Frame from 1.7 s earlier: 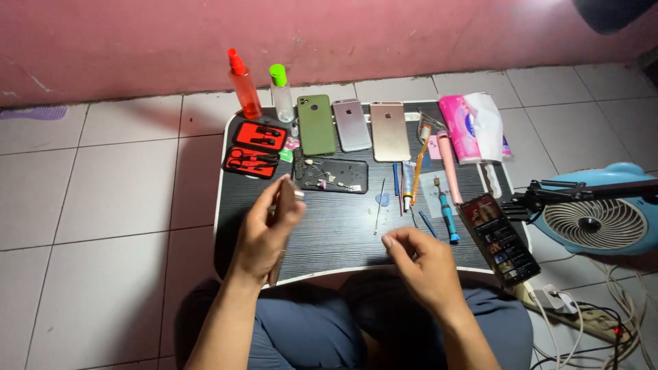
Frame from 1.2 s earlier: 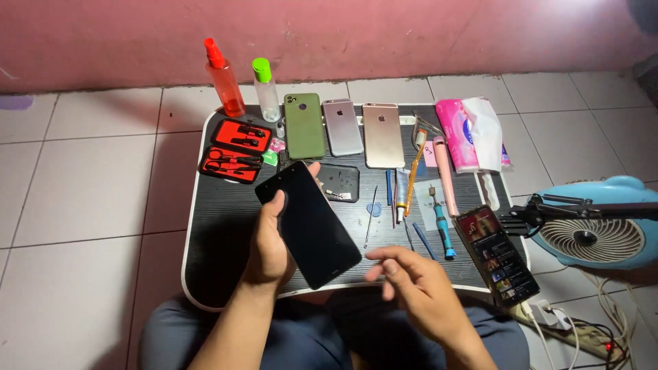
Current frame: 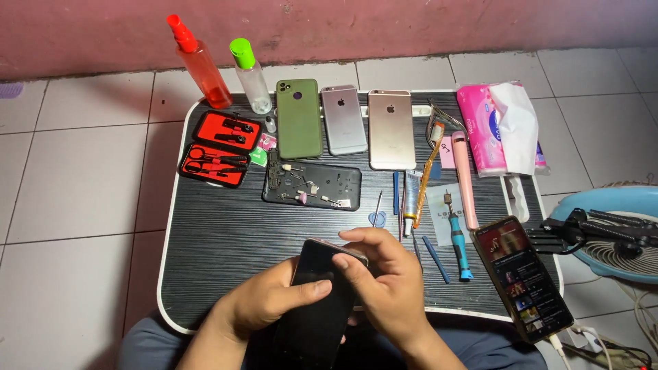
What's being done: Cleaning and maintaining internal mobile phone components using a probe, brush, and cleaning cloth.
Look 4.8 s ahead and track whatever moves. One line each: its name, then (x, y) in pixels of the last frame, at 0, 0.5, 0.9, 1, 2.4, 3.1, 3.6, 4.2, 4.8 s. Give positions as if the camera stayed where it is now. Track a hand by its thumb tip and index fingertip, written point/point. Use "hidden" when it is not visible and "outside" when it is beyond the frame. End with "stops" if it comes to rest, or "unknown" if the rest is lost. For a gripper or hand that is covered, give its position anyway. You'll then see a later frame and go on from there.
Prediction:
black-screen smartphone: (319, 303) (252, 235) (281, 243) (282, 249) (334, 312) (316, 281) (316, 281) (316, 281) (344, 299)
yellow T-7000 glue tube: (411, 195) (411, 195) (411, 195) (411, 195) (421, 196) (351, 281) (316, 281) (233, 220) (208, 225)
white glue cap with pin: (407, 227) (407, 227) (407, 227) (407, 227) hidden hidden (347, 279) (404, 230) (417, 228)
left hand: (331, 286)/(352, 283) (224, 204)/(277, 187) (277, 226)/(287, 212) (288, 229)/(306, 237) (347, 265)/(349, 258) (339, 292)/(336, 288) (321, 281)/(307, 298) (258, 236)/(239, 203) (310, 298)/(334, 258)
right hand: (339, 259)/(344, 239) (573, 239)/(564, 214) (323, 286)/(345, 234) (292, 297)/(314, 244) (423, 229)/(431, 242) (381, 270)/(388, 297) (356, 284)/(351, 289) (401, 239)/(408, 229) (417, 240)/(419, 223)

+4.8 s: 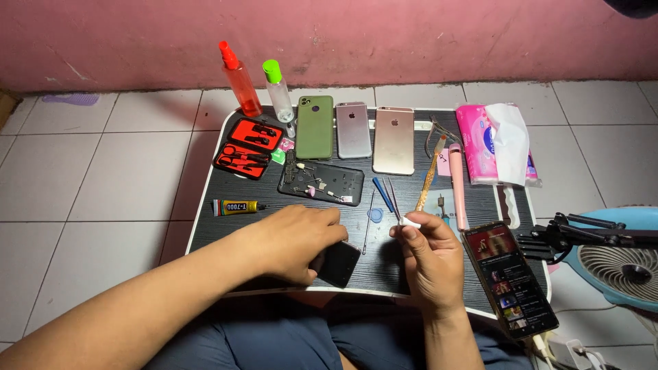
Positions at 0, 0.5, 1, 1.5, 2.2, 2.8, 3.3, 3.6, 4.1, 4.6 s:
black-screen smartphone: (331, 257) (258, 182) (251, 175) (250, 175) (249, 174) (254, 176) (256, 175) (257, 176) (258, 180) (265, 179)
white glue cap with pin: (409, 222) (353, 197) (331, 220) (329, 221) (328, 216) (328, 217) (330, 218) stops
left hand: (310, 275)/(333, 243) (291, 198)/(288, 179) (294, 201)/(281, 164) (295, 200)/(277, 162) (302, 199)/(269, 161) stops
right hand: (408, 230)/(411, 216) (356, 205)/(358, 195) (338, 227)/(337, 220) (336, 229)/(332, 223) (333, 223)/(331, 216) (332, 224)/(330, 219) (334, 224)/(332, 220) (333, 226)/(331, 221) (330, 226)/(329, 223) (336, 225)/(333, 221)

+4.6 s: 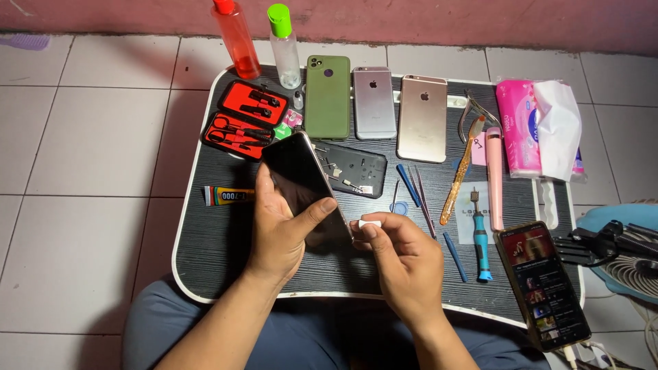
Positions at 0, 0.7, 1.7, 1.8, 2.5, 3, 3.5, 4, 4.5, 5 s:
black-screen smartphone: (307, 192) (315, 204) (303, 200) (302, 199) (300, 200) (306, 209) stops
white glue cap with pin: (369, 223) (372, 262) (364, 260) (367, 259) (361, 253) (360, 280) (356, 289) (352, 283) stops
left hand: (333, 199)/(286, 145) (323, 217)/(313, 164) (327, 213)/(277, 141) (328, 211)/(265, 139) (329, 211)/(266, 146) (316, 220)/(312, 174) (315, 226)/(311, 168) (317, 224)/(314, 175) (317, 227)/(309, 160) (319, 227)/(303, 153)
right hand: (370, 228)/(363, 220) (370, 266)/(364, 259) (360, 261)/(357, 255) (358, 256)/(355, 250) (357, 255)/(355, 247) (357, 282)/(358, 273) (353, 292)/(354, 280) (349, 286)/(350, 277) stops

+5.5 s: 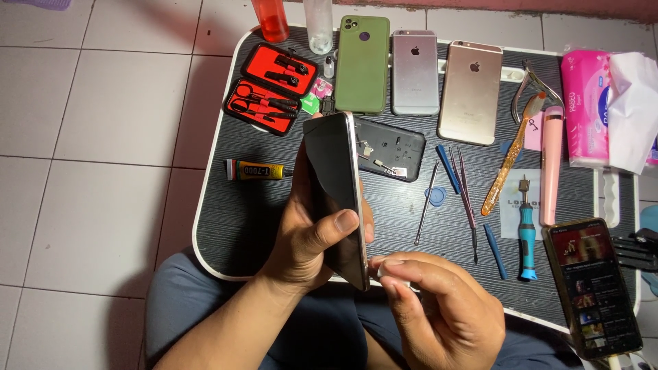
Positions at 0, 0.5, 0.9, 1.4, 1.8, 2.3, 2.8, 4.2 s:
black-screen smartphone: (336, 199) (337, 196) (332, 186) (332, 184) (332, 185) (332, 185) (331, 183) (386, 227)
white glue cap with pin: (391, 277) (393, 274) (384, 258) (389, 247) (392, 249) (385, 255) hidden (487, 272)
left hand: (354, 215)/(335, 127) (356, 213)/(329, 127) (352, 199)/(325, 131) (355, 200)/(322, 127) (358, 201)/(315, 123) (356, 203)/(306, 119) (359, 199)/(297, 117) (392, 261)/(394, 197)
right hand: (389, 276)/(386, 269) (383, 272)/(384, 261) (381, 258)/(377, 249) (385, 249)/(384, 241) (388, 250)/(386, 242) (385, 254)/(386, 247) (383, 254)/(385, 245) (515, 277)/(496, 289)

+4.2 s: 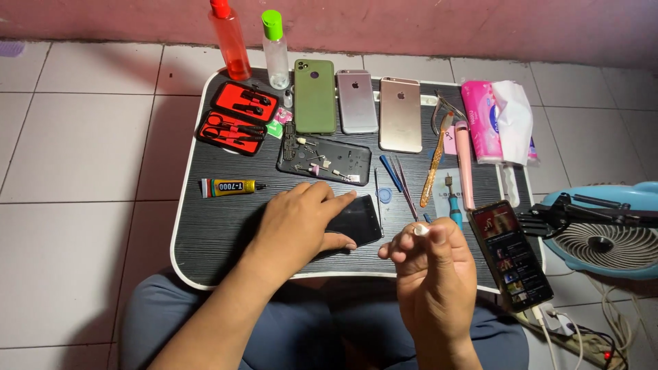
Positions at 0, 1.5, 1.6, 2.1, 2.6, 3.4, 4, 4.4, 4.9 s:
yellow T-7000 glue tube: (229, 187) (285, 204) (307, 215) (317, 227) (319, 227) (320, 222) (323, 228) (326, 233) (329, 239)
white glue cap with pin: (421, 230) (347, 193) (357, 194) (366, 205) (362, 205) (353, 216) (370, 227) (369, 227) (364, 227)
left hand: (355, 249)/(351, 195) (301, 216)/(305, 197) (317, 228)/(325, 204) (331, 236)/(343, 213) (332, 238)/(344, 215) (324, 233)/(340, 215) (327, 245)/(347, 237) (327, 243)/(347, 234) (327, 236)/(348, 231)
right hand: (438, 228)/(429, 243) (351, 199)/(356, 187) (364, 200)/(367, 187) (372, 209)/(378, 199) (371, 209)/(378, 200) (358, 221)/(357, 212) (381, 234)/(393, 225) (377, 234)/(390, 225) (371, 237)/(380, 226)

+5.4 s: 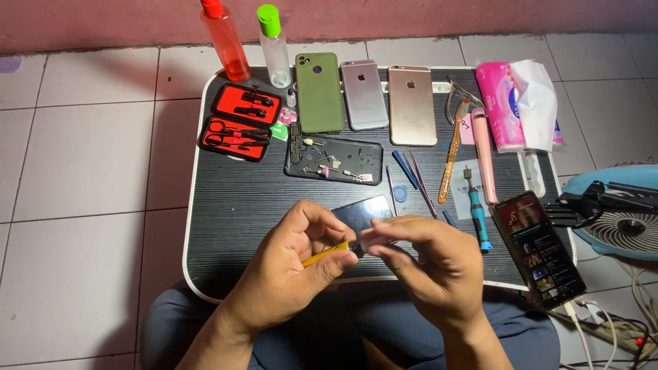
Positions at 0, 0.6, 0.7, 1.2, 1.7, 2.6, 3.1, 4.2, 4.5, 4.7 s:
black-screen smartphone: (355, 221) (355, 221) (355, 221) (355, 221) (362, 236) (344, 227) (340, 220) (329, 205) (329, 199) (331, 196)
yellow T-7000 glue tube: (327, 254) (342, 247) (332, 248) (275, 206) (249, 179) stops
white glue cap with pin: (372, 244) (353, 247) (354, 247) (293, 202) (287, 200) (277, 195) stops
thin metal probe: (392, 193) (392, 193) (392, 193) (392, 193) (392, 193) (392, 193) (392, 193) (413, 228) (427, 285) (426, 284)
left hand: (351, 259)/(338, 235) (348, 254)/(326, 265) (344, 259)/(324, 260) (284, 214)/(284, 199) (357, 225)/(336, 229) (349, 230)/(349, 187) (352, 218)/(341, 205) (341, 216)/(327, 192) (351, 223)/(335, 176) (358, 237)/(327, 169)
right hand: (375, 251)/(378, 231) (358, 239)/(384, 265) (350, 255)/(359, 244) (378, 224)/(384, 223) (488, 225)/(489, 225) (487, 221)/(485, 217) (434, 197)/(439, 189) (421, 230)/(402, 209) (428, 278)/(388, 255) (404, 276)/(389, 252)

